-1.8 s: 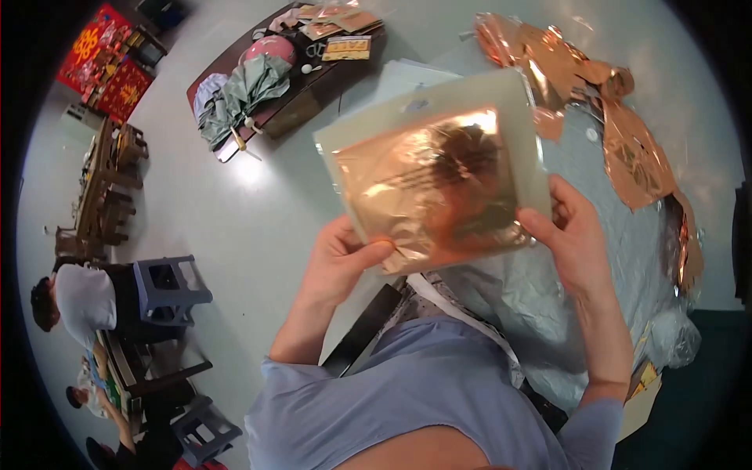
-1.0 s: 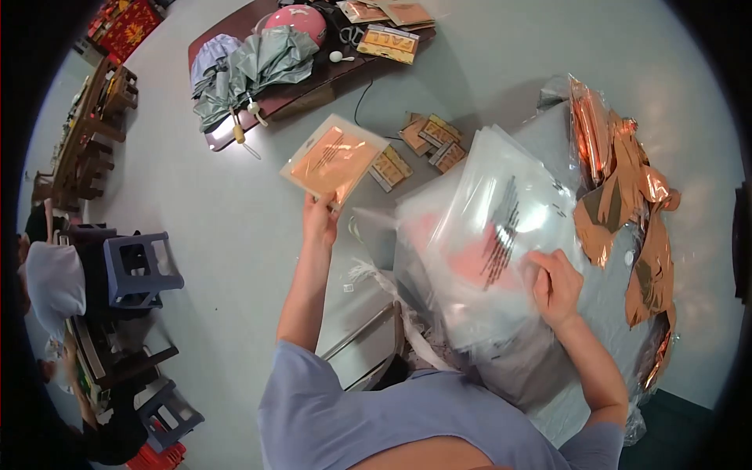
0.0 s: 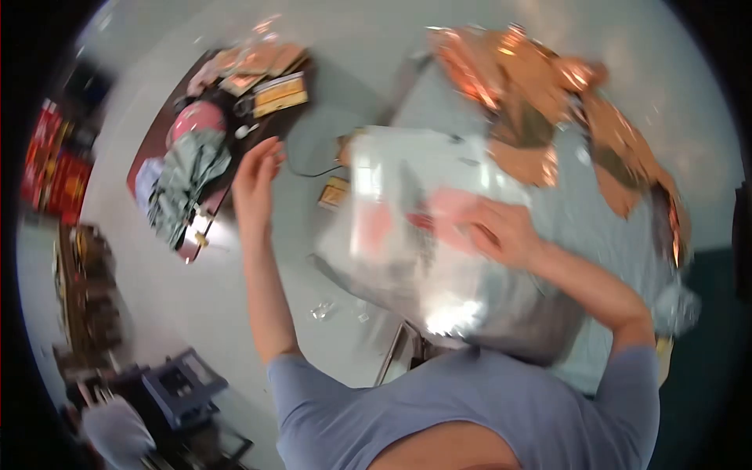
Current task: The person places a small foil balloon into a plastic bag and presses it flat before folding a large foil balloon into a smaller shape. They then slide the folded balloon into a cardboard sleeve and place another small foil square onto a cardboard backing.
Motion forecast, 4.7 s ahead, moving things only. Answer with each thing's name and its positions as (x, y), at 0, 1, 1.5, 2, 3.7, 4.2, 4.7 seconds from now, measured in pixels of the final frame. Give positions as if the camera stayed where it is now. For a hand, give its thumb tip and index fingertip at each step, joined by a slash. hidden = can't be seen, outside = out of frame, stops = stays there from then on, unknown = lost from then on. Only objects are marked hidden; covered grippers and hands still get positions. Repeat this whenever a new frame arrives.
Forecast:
V-shaped copper foil balloon: (619, 156) (619, 156) (617, 161) (628, 164) (648, 120) (689, 173) (729, 267)
left hand: (273, 156)/(276, 141) (509, 407)/(507, 404) (517, 395)/(522, 385) (618, 208)/(621, 205) (639, 164)/(637, 131) unknown
right hand: (474, 226)/(462, 220) (646, 254)/(641, 250) (625, 209)/(622, 204) (630, 203)/(627, 200) (684, 126)/(679, 121) unknown

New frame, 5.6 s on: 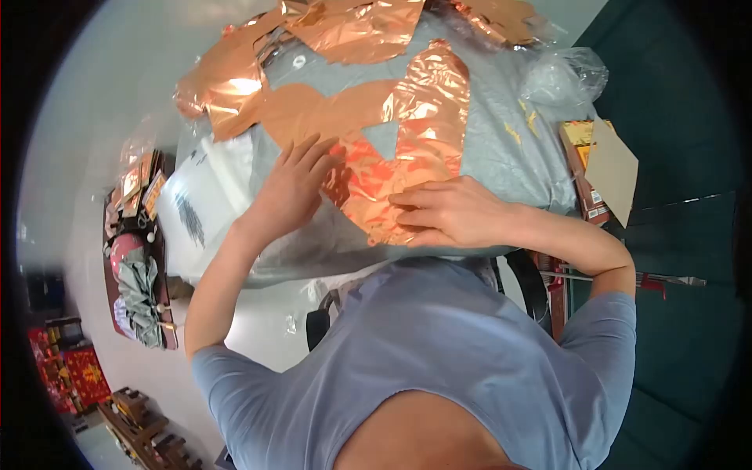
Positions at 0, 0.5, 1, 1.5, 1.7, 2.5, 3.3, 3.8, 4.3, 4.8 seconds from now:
V-shaped copper foil balloon: (382, 170) (401, 171) (322, 157) stops
copper foil letter balloon: (499, 18) (486, 12) outside (438, 11) (433, 35) (402, 135) (402, 131) (379, 137) stops
left hand: (316, 194)/(340, 157) (390, 201)/(404, 156) (395, 123)/(409, 81) outside/(437, 9) (385, 9)/(401, 13) (341, 92)/(349, 76) (360, 105)/(360, 70) (379, 117)/(385, 91) (382, 117)/(386, 92) (234, 109)/(232, 102)
right hand: (414, 232)/(408, 214) (496, 21)/(497, 14) outside (453, 31)/(453, 24) (442, 85)/(438, 77) (396, 234)/(392, 220) (466, 27)/(468, 23) (467, 4)/outside outside (381, 1)/outside

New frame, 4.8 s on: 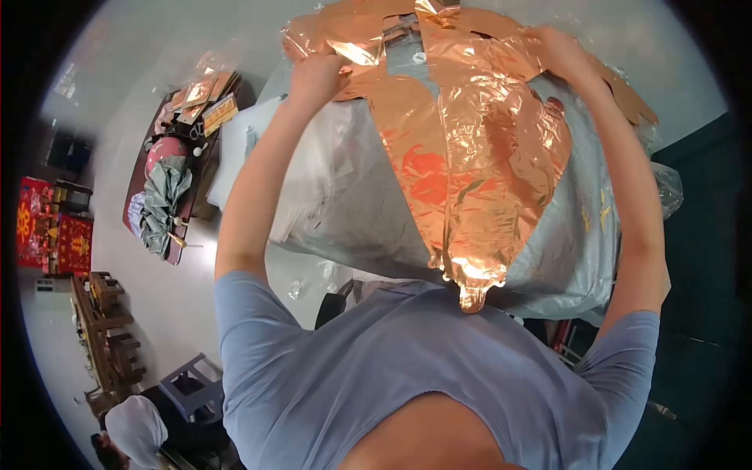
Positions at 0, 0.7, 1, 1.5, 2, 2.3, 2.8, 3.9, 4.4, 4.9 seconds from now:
copper foil letter balloon: (347, 41) (341, 38) (341, 36) (343, 33) (343, 28) (348, 27) (344, 30) (346, 28) (340, 40) (343, 10)
left hand: (347, 75)/(347, 67) (327, 81)/(324, 83) (323, 72)/(317, 70) (328, 71)/(320, 66) (327, 67)/(321, 65) (333, 65)/(323, 62) (331, 68)/(328, 65) (336, 67)/(324, 65) (318, 26)/(307, 27) outside
right hand: (528, 43)/(526, 35) (367, 49)/(371, 50) (368, 49)/(367, 53) (367, 58)/(362, 56) (364, 56)/(367, 51) (359, 53)/(361, 73) (359, 61)/(357, 66) (340, 60)/(352, 79) (349, 79)/(353, 87) (364, 16)/(372, 9)

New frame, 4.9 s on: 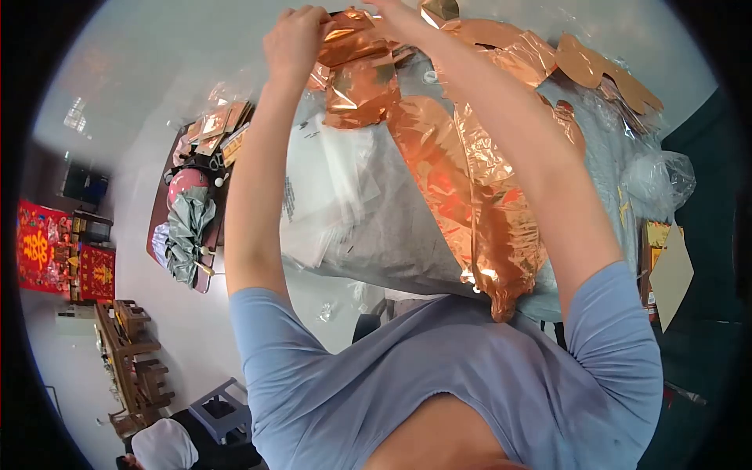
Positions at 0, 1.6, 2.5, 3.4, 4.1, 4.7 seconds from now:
copper foil letter balloon: (350, 35) hidden (518, 176) (517, 174) (513, 190) (510, 194)

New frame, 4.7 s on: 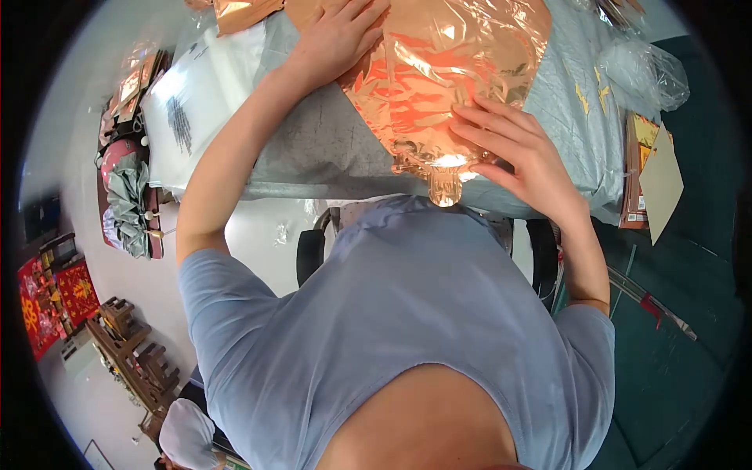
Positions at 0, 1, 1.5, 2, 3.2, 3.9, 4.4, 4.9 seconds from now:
V-shaped copper foil balloon: (370, 92) (370, 92) (370, 92) (370, 92) (370, 92) (370, 92) (370, 92) (352, 56)
left hand: (376, 34)/(383, 1) (377, 35)/(380, 1) (377, 35)/(380, 1) (376, 36)/(379, 1) (375, 34)/(381, 2) (371, 33)/outside (370, 34)/outside outside
right hand: (483, 167)/(462, 129) (478, 195)/(453, 145) (476, 187)/(454, 150) (454, 201)/(448, 181) (444, 208)/(445, 191) (440, 22)/(434, 7) (434, 26)/(427, 6) (433, 27)/(425, 5)

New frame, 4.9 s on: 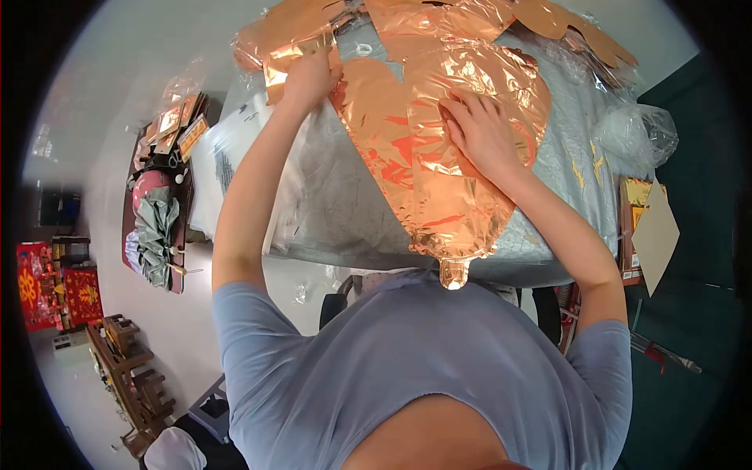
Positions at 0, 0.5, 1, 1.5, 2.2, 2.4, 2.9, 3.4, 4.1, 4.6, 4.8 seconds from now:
V-shaped copper foil balloon: (382, 139) (381, 136) (415, 136) (419, 144) (421, 162) (422, 162) (424, 172) (428, 174) (436, 179) (436, 165) (437, 156)
copper foil letter balloon: (468, 141) (466, 143) (470, 145) (475, 151) stops
left hand: (342, 66)/(328, 51) (353, 58)/(342, 65) (425, 40)/(423, 49) (427, 52)/(425, 60) (439, 99)/(433, 74) (443, 111)/(435, 81) (444, 114)/(435, 85) (444, 115)/(436, 83) (447, 122)/(432, 84) (466, 204)/(456, 145) (471, 199)/(470, 143)
right hand: (451, 121)/(445, 101) (451, 120)/(445, 101) (451, 122)/(448, 101) (458, 121)/(456, 82) (455, 124)/(447, 100) unknown

